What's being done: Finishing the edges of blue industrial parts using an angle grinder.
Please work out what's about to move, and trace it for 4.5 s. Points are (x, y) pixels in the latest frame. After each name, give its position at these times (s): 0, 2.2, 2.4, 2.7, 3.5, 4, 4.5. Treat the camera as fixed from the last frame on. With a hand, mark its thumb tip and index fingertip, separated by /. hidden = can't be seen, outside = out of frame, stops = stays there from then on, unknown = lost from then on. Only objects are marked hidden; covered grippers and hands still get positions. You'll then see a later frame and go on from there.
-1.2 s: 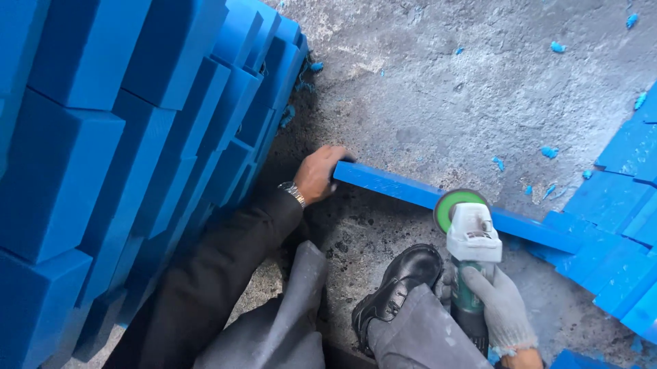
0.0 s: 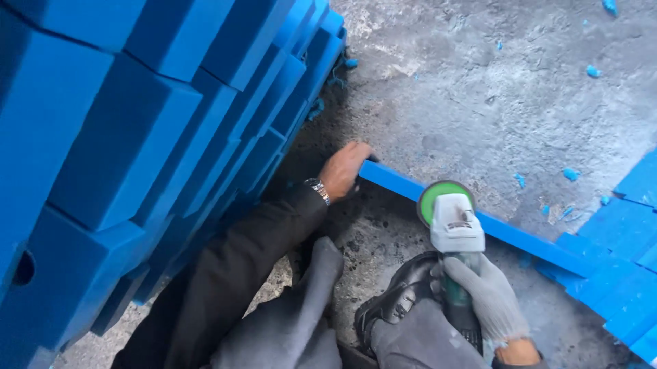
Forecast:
angle grinder with green disc: (458, 251) hidden (638, 360) (563, 317) (561, 318) (532, 305) (478, 278)
blue plastic plank with two holes: (474, 220) (554, 147) (473, 148) (458, 144) (415, 192) (409, 195) (408, 192)
left hand: (360, 171)/(373, 158) (506, 220)/(530, 217) (420, 230)/(427, 233) (411, 209)/(422, 213) (442, 206)/(443, 197) (370, 185)/(381, 164) (368, 179)/(379, 162)

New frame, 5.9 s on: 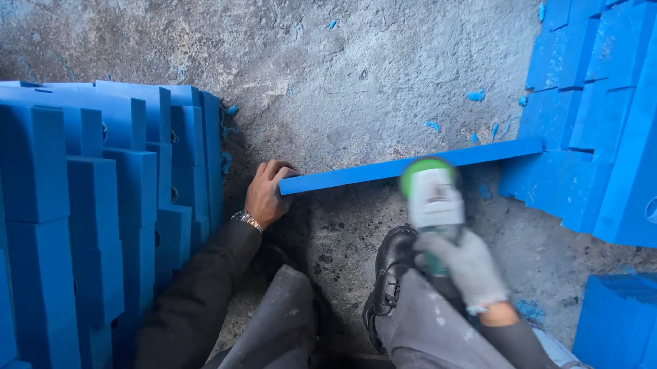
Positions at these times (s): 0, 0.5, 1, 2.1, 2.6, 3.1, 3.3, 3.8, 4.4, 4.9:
angle grinder with green disc: (436, 220) (471, 215) (346, 213) (485, 218) (520, 238) (592, 279) (601, 280) (499, 248) (484, 240) (470, 243)
blue plastic plank with two holes: (411, 167) (407, 171) (406, 166) (379, 172) (444, 51) (405, 79) (398, 79) (379, 67) (372, 67) (371, 68)
left hand: (290, 191)/(297, 176) (286, 196)/(291, 174) (285, 190)/(284, 170) (276, 189)/(276, 164) (398, 135)/(421, 62) (395, 147)/(406, 111) (395, 152)/(400, 112) (383, 160)/(405, 120) (381, 157)/(415, 122) (386, 157)/(406, 116)
right hand: (423, 242)/(426, 233) (462, 231)/(458, 223) (346, 238)/(352, 227) (467, 243)/(458, 218) unknown

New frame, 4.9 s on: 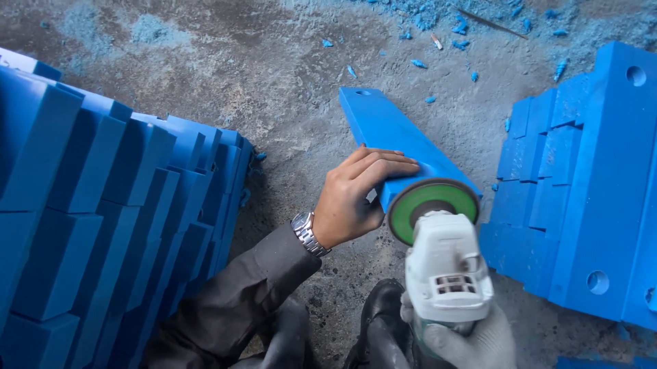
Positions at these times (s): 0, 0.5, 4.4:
angle grinder with green disc: (446, 275) (507, 279) (515, 261)
right hand: (427, 336)/(433, 281) (485, 323)/(504, 244) (452, 337)/(439, 305)

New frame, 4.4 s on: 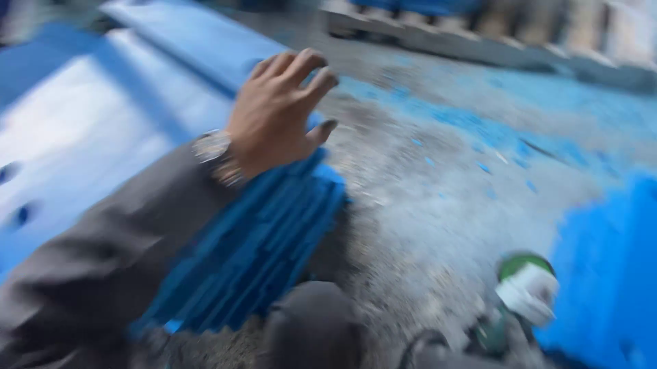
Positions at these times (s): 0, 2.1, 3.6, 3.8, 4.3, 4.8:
angle grinder with green disc: (518, 305) hidden outside (576, 366) (522, 341) (554, 347)
blue plastic plank with two holes: (200, 43) (577, 267) (503, 219) (501, 215) (488, 206) (486, 205)
left hand: (331, 125)/(328, 80) (492, 338)/(497, 308) (472, 244)/(489, 230) (474, 250)/(486, 231) (471, 250)/(484, 231) (467, 246)/(485, 227)

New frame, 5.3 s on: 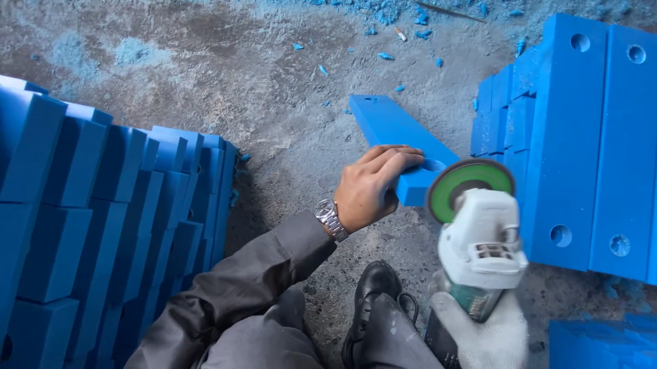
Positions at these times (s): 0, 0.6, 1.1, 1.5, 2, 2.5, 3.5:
angle grinder with green disc: (479, 254) (475, 260) (510, 274) (486, 266) (443, 239) (391, 232) (444, 230)
blue plastic plank with two holes: (402, 138) (402, 142) (381, 162) (353, 174) (338, 210) stops
left hand: (400, 182)/(417, 158) (402, 189)/(404, 161) (358, 198)/(344, 170) (328, 228)/(318, 206) (287, 228)/(294, 210) (286, 230)/(295, 213) (283, 233)/(289, 216)
right hand: (437, 305)/(473, 276) (440, 309)/(475, 274) (472, 299)/(496, 265) (455, 296)/(473, 272) (428, 265)/(442, 262) (379, 259)/(397, 250) (426, 249)/(440, 243)

